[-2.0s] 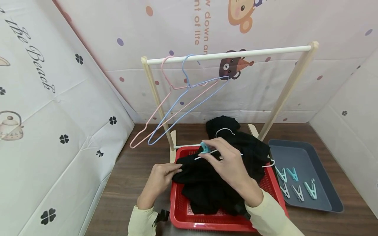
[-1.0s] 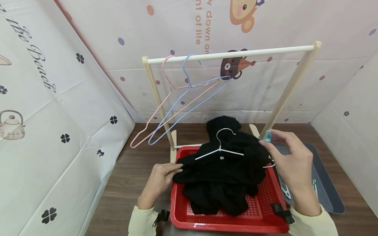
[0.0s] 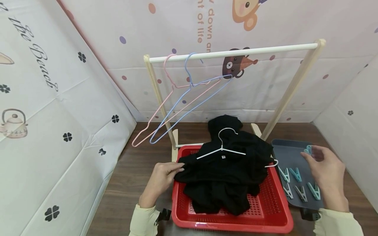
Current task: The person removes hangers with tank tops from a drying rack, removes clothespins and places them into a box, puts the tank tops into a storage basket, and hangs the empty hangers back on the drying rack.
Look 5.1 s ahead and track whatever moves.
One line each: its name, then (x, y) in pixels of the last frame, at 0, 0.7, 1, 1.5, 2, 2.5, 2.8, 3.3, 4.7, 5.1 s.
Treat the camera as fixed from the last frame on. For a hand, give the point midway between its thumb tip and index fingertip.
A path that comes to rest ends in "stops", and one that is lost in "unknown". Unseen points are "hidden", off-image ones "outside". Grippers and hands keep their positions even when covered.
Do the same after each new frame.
teal clothespin: (308, 151) (309, 166) (310, 171) (309, 171) (306, 171) (311, 174) stops
white wire hanger: (222, 150) (222, 150) (222, 150) (222, 150) (222, 150) (222, 150) (222, 150) (222, 150) (223, 156) (231, 151)
right hand: (314, 153) (319, 169) (321, 174) (320, 175) (320, 168) (319, 145) (312, 132) (269, 137) (231, 158) (239, 152)

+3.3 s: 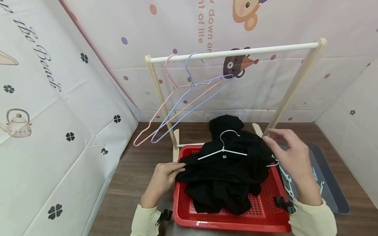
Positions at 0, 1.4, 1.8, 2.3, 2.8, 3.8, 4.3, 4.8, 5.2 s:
white wire hanger: (223, 151) (224, 155) (232, 150) (247, 146) (255, 143) (241, 148) (232, 150) (230, 152) (219, 148)
left hand: (186, 170) (189, 169) (186, 168) (177, 162) (171, 159) (186, 163) (192, 171) (191, 172) (183, 170)
right hand: (270, 136) (231, 158) (240, 151) (255, 146) (264, 147) (249, 149) (240, 151) (240, 151) (255, 148)

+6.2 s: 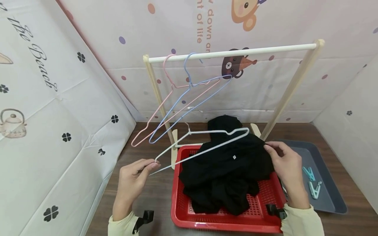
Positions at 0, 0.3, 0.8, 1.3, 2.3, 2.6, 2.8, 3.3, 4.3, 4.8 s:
white wire hanger: (193, 139) (194, 128) (196, 110) (202, 97) (204, 98) (203, 99) (203, 99) (204, 100) stops
black tank top: (229, 159) (226, 162) (224, 163) (224, 163) (224, 161) (223, 160) (221, 164) (221, 165) (223, 163) (215, 163)
left hand: (158, 166) (162, 157) (167, 140) (171, 127) (172, 129) (171, 130) stops
right hand: (269, 146) (254, 156) (240, 170) (239, 172) (238, 141) (238, 143) (229, 166) (225, 155) (233, 149) (220, 172)

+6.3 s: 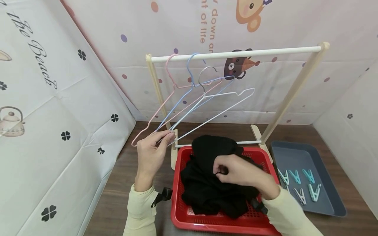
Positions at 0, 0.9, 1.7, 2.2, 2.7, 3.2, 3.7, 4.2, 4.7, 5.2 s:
black tank top: (213, 165) (214, 171) (218, 163) (214, 180) (215, 177) (212, 178) (218, 180) (219, 188) (224, 185) (224, 185)
right hand: (219, 178) (218, 150) (214, 196) (206, 174) (217, 157) (221, 184) (213, 166) (202, 174) (231, 153) (271, 156)

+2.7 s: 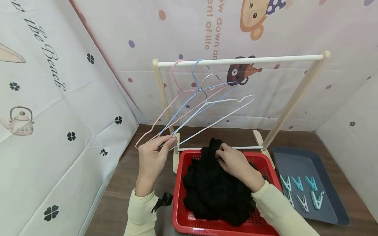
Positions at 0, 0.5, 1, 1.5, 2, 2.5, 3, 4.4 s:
white wire hanger: (210, 111) (210, 111) (211, 111) (213, 112) (213, 111) (215, 110) (216, 111) (219, 95)
black tank top: (217, 180) (214, 181) (220, 184) (221, 192) (226, 188) stops
left hand: (176, 138) (176, 139) (177, 140) (178, 140) (178, 139) (179, 139) (180, 139) (189, 120)
right hand: (220, 161) (224, 188) (215, 170) (204, 178) (233, 157) (273, 161) (276, 174) (276, 181)

